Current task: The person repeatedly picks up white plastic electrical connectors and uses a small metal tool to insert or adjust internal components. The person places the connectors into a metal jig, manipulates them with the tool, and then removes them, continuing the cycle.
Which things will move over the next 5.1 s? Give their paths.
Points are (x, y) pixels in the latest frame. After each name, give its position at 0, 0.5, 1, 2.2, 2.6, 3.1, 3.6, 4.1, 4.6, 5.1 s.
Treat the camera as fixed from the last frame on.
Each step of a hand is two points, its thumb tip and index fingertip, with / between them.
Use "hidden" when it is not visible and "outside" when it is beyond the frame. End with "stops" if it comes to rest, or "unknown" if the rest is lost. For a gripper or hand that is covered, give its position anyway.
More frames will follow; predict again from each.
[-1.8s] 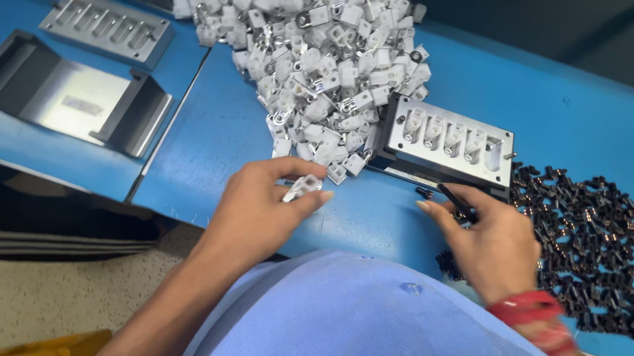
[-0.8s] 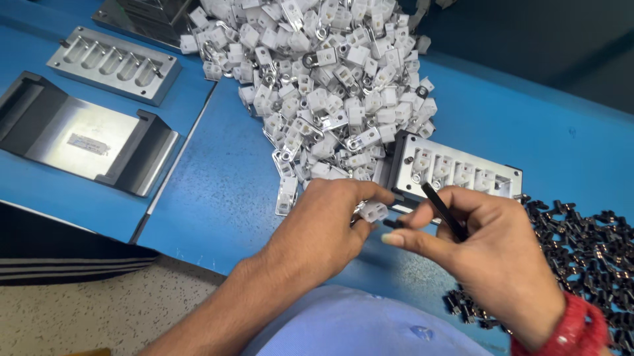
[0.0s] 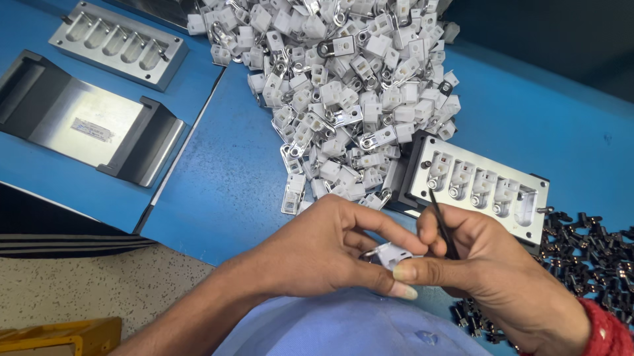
black metal tweezers: (443, 225) (463, 265) (529, 323) (568, 336) (591, 259) (575, 217) (574, 231) (594, 247) (591, 253) (412, 180)
five-slot metal jig: (480, 190) (480, 190) (480, 190) (480, 190) (480, 190) (480, 190) (473, 186) (466, 190) (157, 103) (58, 97)
white plastic connector: (389, 255) (370, 266) (389, 283) (412, 274) (525, 240) (509, 199) (517, 204) (501, 197) (311, 157) (113, 116)
left hand: (397, 292)/(414, 255) (401, 249)/(399, 252) (415, 311)/(409, 285) (419, 301)/(433, 268) (500, 231)/(495, 225) (445, 212)/(444, 213) (453, 192)/(454, 196) (452, 191)/(451, 187) (134, 90)/(157, 70) (11, 95)/(48, 101)
right hand: (409, 268)/(429, 251) (440, 279)/(439, 261) (505, 335)/(496, 313) (541, 330)/(514, 294) (530, 270)/(552, 252) (528, 232)/(543, 204) (532, 230)/(557, 206) (555, 245)/(566, 222) (563, 247)/(565, 229) (385, 175)/(390, 159)

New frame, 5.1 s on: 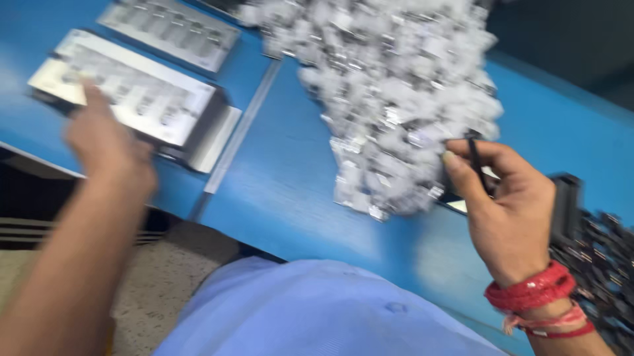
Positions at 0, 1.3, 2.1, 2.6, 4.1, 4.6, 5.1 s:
black metal tweezers: (477, 166) hidden (546, 150) (578, 191) (440, 191) (456, 177) (477, 222)
five-slot metal jig: (124, 89) (138, 94) (125, 101) stops
five-slot metal jig: (170, 30) (335, 44) (519, 172) (522, 183) stops
white plastic connector: (173, 109) (199, 118) (161, 113) stops
white plastic connector: hidden hidden hidden hidden (370, 197) (392, 189) (413, 233)
small black insert: hidden hidden hidden hidden (395, 207) (407, 184) (430, 209)
left hand: (86, 85)/(112, 93) (132, 97)/(165, 106) (90, 140)/(80, 143) (403, 220)/(425, 201) (395, 216)/(398, 184) (385, 194)/(406, 163) (405, 238)/(424, 216)
right hand: (451, 161)/(453, 147) (349, 86)/(349, 42) (517, 216)/(543, 144) (530, 212)/(563, 168) (406, 221)/(406, 204) (401, 198)/(419, 183) (430, 242)/(437, 233)

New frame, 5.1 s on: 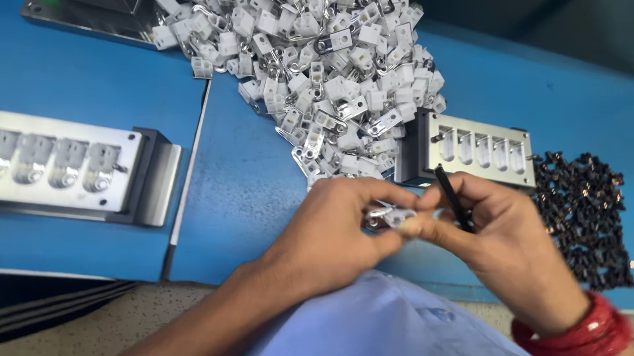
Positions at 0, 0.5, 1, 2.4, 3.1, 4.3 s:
black metal tweezers: (453, 199) (544, 223) (594, 250) (474, 205) (444, 231) (473, 127)
white plastic connector: (391, 217) (401, 207) (411, 213) (419, 137) stops
white plastic connector: hidden hidden hidden (430, 224) (414, 229) (464, 148)
small black insert: (411, 197) (435, 214) (455, 222) hidden hidden hidden
left hand: (403, 235)/(411, 208) (441, 231)/(429, 207) (456, 244)/(449, 216) (425, 208)/(399, 200) (412, 226)/(408, 199) (354, 185)/(353, 157)
right hand: (418, 227)/(420, 216) (536, 229)/(539, 214) (555, 250)/(551, 227) (447, 218)/(461, 206) (444, 235)/(436, 226) (438, 145)/(456, 124)

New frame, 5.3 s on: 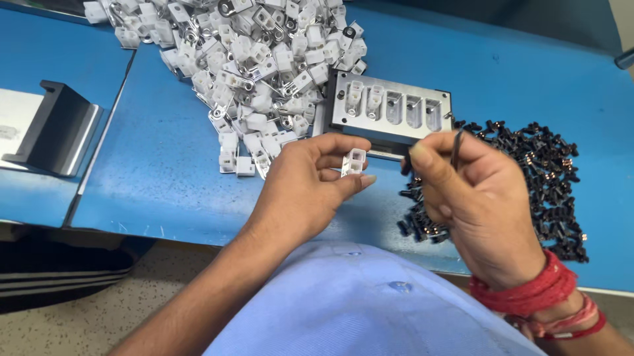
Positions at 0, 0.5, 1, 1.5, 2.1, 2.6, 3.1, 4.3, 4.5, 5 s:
black metal tweezers: (456, 150) (372, 206) (421, 167) (426, 171) (426, 92) (440, 230) (432, 163) (423, 157) (404, 165) (444, 136)
white plastic connector: (353, 163) (329, 188) (310, 177) (334, 185) (400, 99) (396, 107) stops
white plastic connector: hidden hidden hidden hidden hidden (261, 179) (306, 172) (311, 168) (321, 173) (416, 146)
small black insert: hidden hidden hidden hidden hidden hidden (371, 167) (322, 166) hidden hidden
left hand: (371, 179)/(367, 148) (351, 199)/(356, 182) (342, 191)/(340, 179) (344, 197)/(356, 182) (256, 181)/(252, 154) (264, 190)/(271, 159) (301, 146)/(323, 146) (330, 180)/(330, 165) (336, 195)/(334, 179) (348, 202)/(321, 145)
right hand: (429, 159)/(419, 160) (376, 224)/(361, 193) (409, 168)/(400, 149) (386, 163)/(380, 146) (398, 110)/(416, 85) (416, 243)/(418, 224) (386, 184)/(385, 157) (389, 163)/(388, 138) (374, 159)/(371, 137) (423, 164)/(429, 134)

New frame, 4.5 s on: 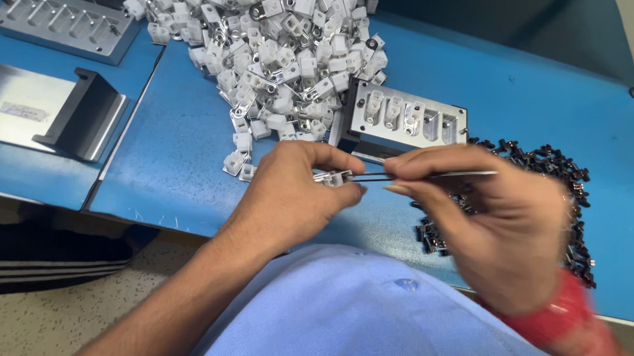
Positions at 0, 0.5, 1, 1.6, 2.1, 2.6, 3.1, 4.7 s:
black metal tweezers: (423, 176) (457, 151) (481, 143) (455, 201) (449, 199) (392, 207) (505, 165) (479, 148)
white plastic connector: (333, 178) (430, 158) (429, 125) (429, 125) (429, 125) (429, 125) (429, 125) hidden
white plastic connector: hidden hidden (265, 179) (361, 175) (355, 175) (348, 172) (372, 181) hidden
small black insert: hidden hidden hidden (412, 204) (401, 190) (364, 173) hidden hidden
left hand: (346, 201)/(343, 185) (357, 209)/(333, 150) (276, 191)/(278, 173) (365, 186)/(376, 153) (361, 187)/(366, 159) (365, 188)/(370, 169) (381, 199)/(387, 159) unknown
right hand: (393, 169)/(392, 146) (435, 177)/(442, 148) (455, 151)/(472, 127) (420, 214)/(440, 201) (409, 204)/(411, 190) (384, 206)/(385, 191) (462, 193)/(456, 169) (454, 147)/(456, 131)

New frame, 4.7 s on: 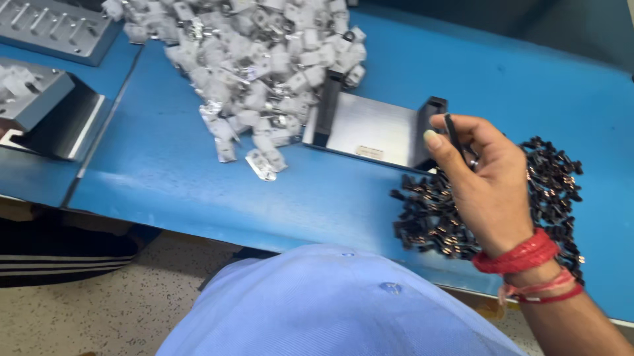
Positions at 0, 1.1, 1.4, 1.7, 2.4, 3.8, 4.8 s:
black metal tweezers: (456, 140) (454, 228) (472, 232) (504, 208) (400, 187) (510, 148) (418, 115)
five-slot metal jig: (42, 27) (318, 94) (393, 113) (397, 112) (392, 108) stops
white plastic connector: hidden hidden hidden hidden (283, 157) (347, 98) (355, 96)
right hand: (429, 140)/(433, 122) (435, 239)/(444, 225) (457, 233)/(459, 220) (471, 200)/(468, 189) (375, 197)/(372, 190) (480, 157)/(467, 148) (395, 134)/(394, 140)

